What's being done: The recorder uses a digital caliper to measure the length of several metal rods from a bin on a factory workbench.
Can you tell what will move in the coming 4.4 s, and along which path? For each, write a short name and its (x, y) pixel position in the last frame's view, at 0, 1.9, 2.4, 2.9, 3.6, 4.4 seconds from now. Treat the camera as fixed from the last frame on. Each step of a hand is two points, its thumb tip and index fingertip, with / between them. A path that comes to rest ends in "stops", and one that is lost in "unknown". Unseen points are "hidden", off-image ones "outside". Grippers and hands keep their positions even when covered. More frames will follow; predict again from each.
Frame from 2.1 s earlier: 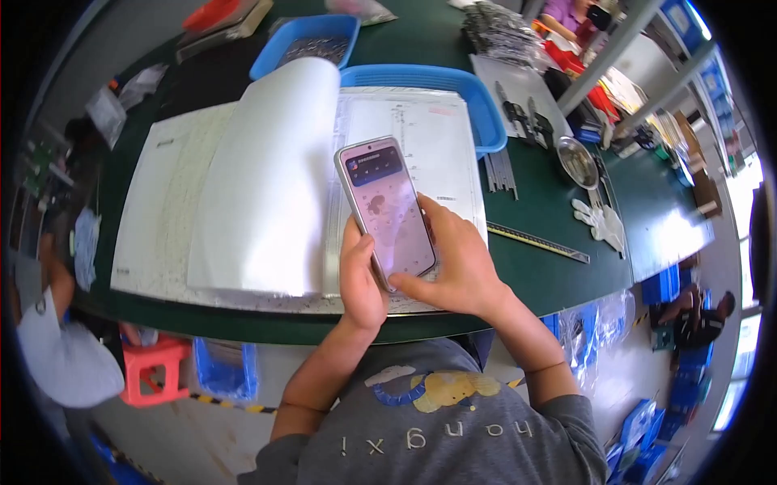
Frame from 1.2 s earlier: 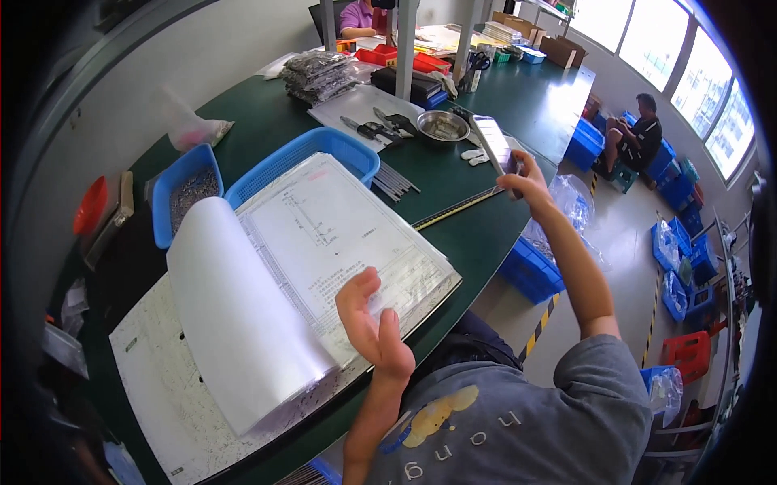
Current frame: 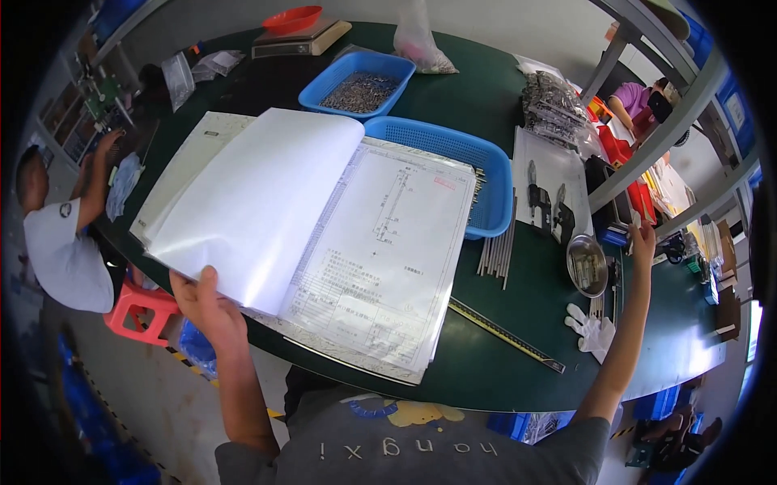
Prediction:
black ring binder: (310, 236) (376, 221) (327, 199) (106, 7) outside hidden
left hand: (202, 264)/(193, 245) (236, 321)/(228, 286) (231, 369)/(271, 321) unknown
right hand: (628, 224)/(637, 219) (495, 298)/(446, 278) (387, 402)/(387, 301) (365, 358)/(345, 287) (390, 346)/(385, 308) outside/(619, 481)

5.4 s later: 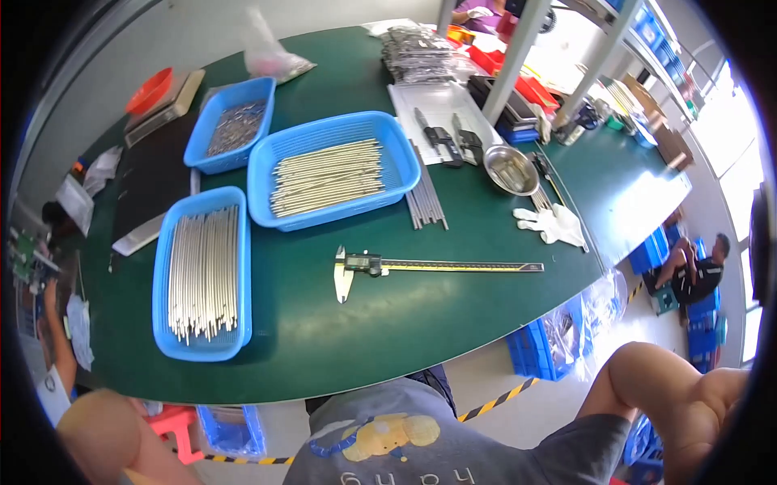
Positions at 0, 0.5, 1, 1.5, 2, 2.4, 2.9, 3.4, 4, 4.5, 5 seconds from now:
digital caliper: (437, 266) (437, 266) (444, 262) (422, 275) (420, 290) (423, 299) (456, 350) (469, 323) (488, 326) (451, 330) (446, 334)
left hand: (65, 210)/(55, 161) (94, 285)/(80, 239) (92, 319)/(77, 268) (332, 281)/(339, 278) (328, 305)/(357, 307) (316, 321)/(342, 322) (362, 347)/(362, 368) (363, 311)/(365, 328) (232, 246)/(222, 252) (217, 237)/(211, 247) (208, 239)/(205, 249)

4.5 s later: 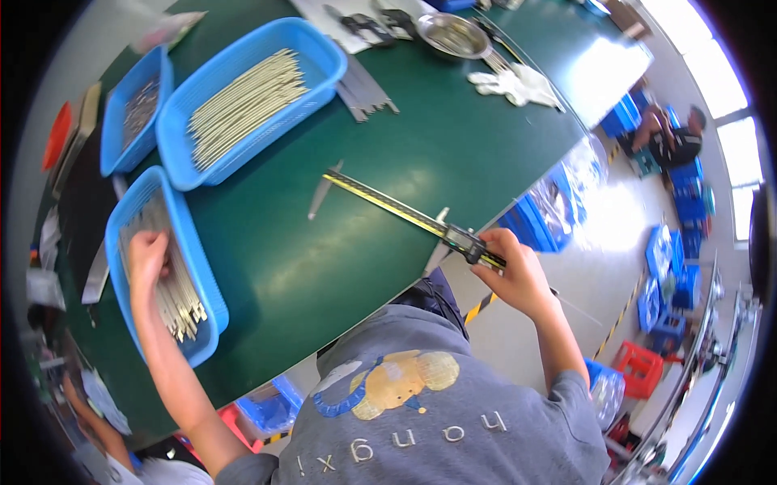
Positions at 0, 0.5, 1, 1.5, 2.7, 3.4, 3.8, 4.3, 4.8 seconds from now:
digital caliper: (439, 229) (439, 234) (437, 228) (455, 223) (464, 233) stops
thin metal rod: hidden (156, 246) (185, 300) (397, 256) (399, 245) (396, 240) stops
left hand: (164, 229)/(164, 241) (157, 235)/(158, 248) (205, 262)/(199, 260) (420, 284)/(422, 280) (424, 277)/(416, 271) (418, 270)/(412, 268) (419, 267)/(412, 267) (420, 266)/(413, 265) (416, 269)/(422, 258)
right hand: (475, 271)/(485, 239) (464, 268)/(483, 248) (472, 267)/(483, 251) (497, 266)/(509, 251) (511, 289)/(514, 259) (514, 290)/(516, 254) (517, 295)/(523, 251) (511, 291)/(517, 253) (513, 297)/(519, 264)

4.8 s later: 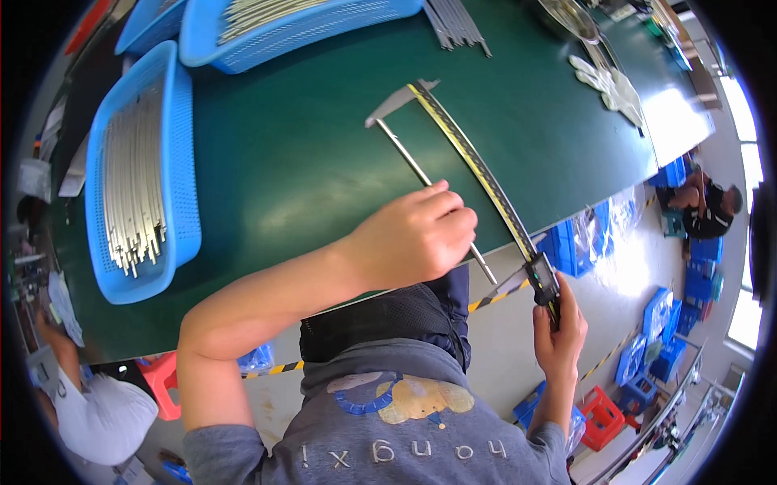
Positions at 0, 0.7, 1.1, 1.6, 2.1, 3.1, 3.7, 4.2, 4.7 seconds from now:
digital caliper: (510, 218) (484, 215) (474, 216) (469, 220) (485, 221) (510, 205) (492, 217) (496, 212) (497, 211)
thin metal rod: (439, 198) (426, 205) (420, 206) (414, 209) (446, 222) hidden hidden hidden hidden
thin metal rod: hidden hidden hidden hidden hidden hidden (150, 160) (435, 242) (441, 218)
left hand: (451, 243)/(462, 232) (434, 237)/(445, 228) (424, 236)/(452, 226) (415, 234)/(441, 226) (449, 242)/(457, 230) (157, 131)/(150, 139) (148, 139)/(148, 141) (447, 277)/(456, 274) (453, 259)/(464, 252)
right hand: (540, 309)/(558, 275) (519, 305)/(540, 304) (508, 304)/(530, 307) (498, 312)/(525, 304) (518, 312)/(537, 305) (542, 289)/(553, 290) (528, 300)/(544, 291) (535, 302)/(553, 284) (538, 301)/(555, 286)

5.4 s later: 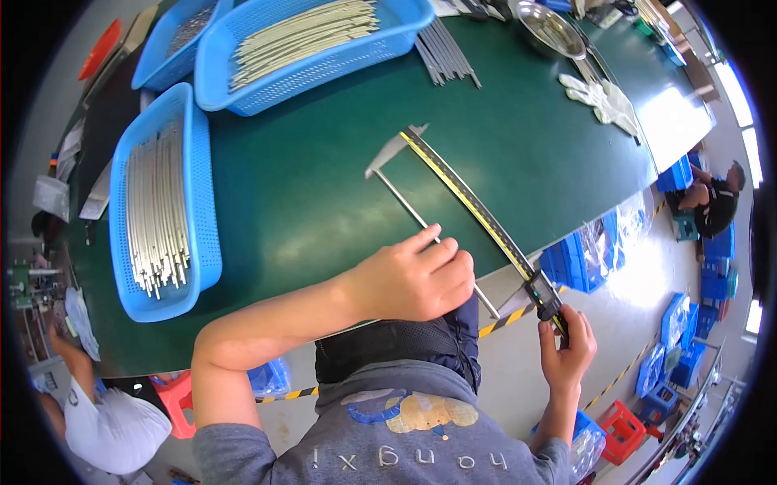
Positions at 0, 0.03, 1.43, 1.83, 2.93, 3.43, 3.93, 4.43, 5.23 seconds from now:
digital caliper: (500, 238) (499, 238) (478, 245) (477, 244) (486, 235) (485, 243) (475, 245) (473, 245) (487, 244)
thin metal rod: (438, 241) (438, 241) (404, 240) (403, 239) (430, 239) (418, 240) (405, 241) (402, 240) (417, 229)
left hand: (453, 279)/(458, 271) (451, 279)/(457, 271) (426, 258)/(442, 249) (420, 256)/(442, 247) (441, 268)/(454, 258) (430, 259)/(445, 254) (424, 255)/(451, 241) (416, 251)/(444, 237) (422, 223)/(427, 217)
right hand: (542, 322)/(559, 306) (542, 323)/(559, 307) (520, 324)/(542, 320) (516, 327)/(540, 314) (533, 331)/(549, 319) (526, 327)/(546, 322) (514, 329)/(538, 321) (515, 329)/(536, 319) (527, 327)/(546, 319)

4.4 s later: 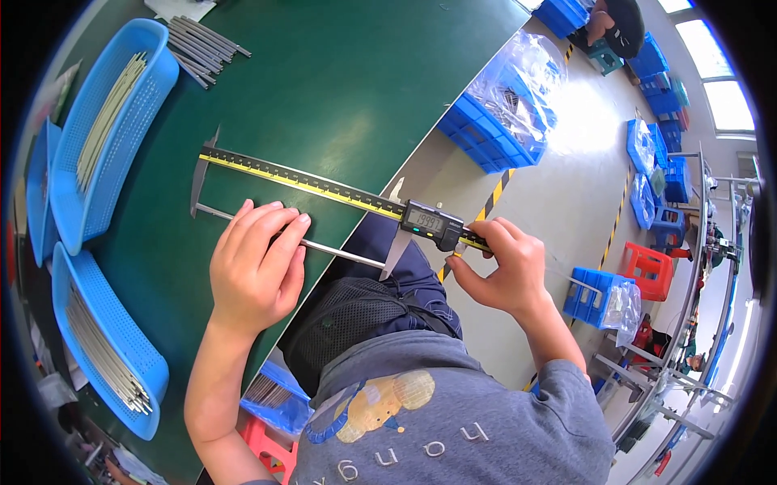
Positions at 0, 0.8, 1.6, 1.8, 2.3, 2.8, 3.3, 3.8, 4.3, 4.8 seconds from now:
digital caliper: (358, 199) (379, 187) (387, 153) (396, 155) (392, 171) (384, 169) (383, 181) (372, 190) (366, 192) (362, 198)
thin metal rod: (289, 238) (284, 224) (126, 281) hidden hidden hidden hidden hidden hidden hidden
thin metal rod: hidden hidden hidden hidden (239, 242) (311, 222) (301, 223) (298, 233) stops
left hand: (293, 245)/(305, 218) (260, 226)/(257, 220) (82, 256)/(80, 257) (107, 303)/(106, 306) (280, 266)/(278, 249) (352, 255)/(352, 240) (336, 252)/(344, 235) (332, 254)/(331, 241) (321, 252)/(328, 233) (301, 248)/(310, 225)
right hand: (455, 257)/(472, 234) (471, 245)/(487, 226) (480, 220)/(492, 205) (487, 218)/(498, 200) (479, 232)/(493, 213) (478, 234)/(491, 215) (479, 241)/(491, 222) (469, 248)/(487, 230) (460, 249)/(486, 235) (456, 254)/(478, 235)

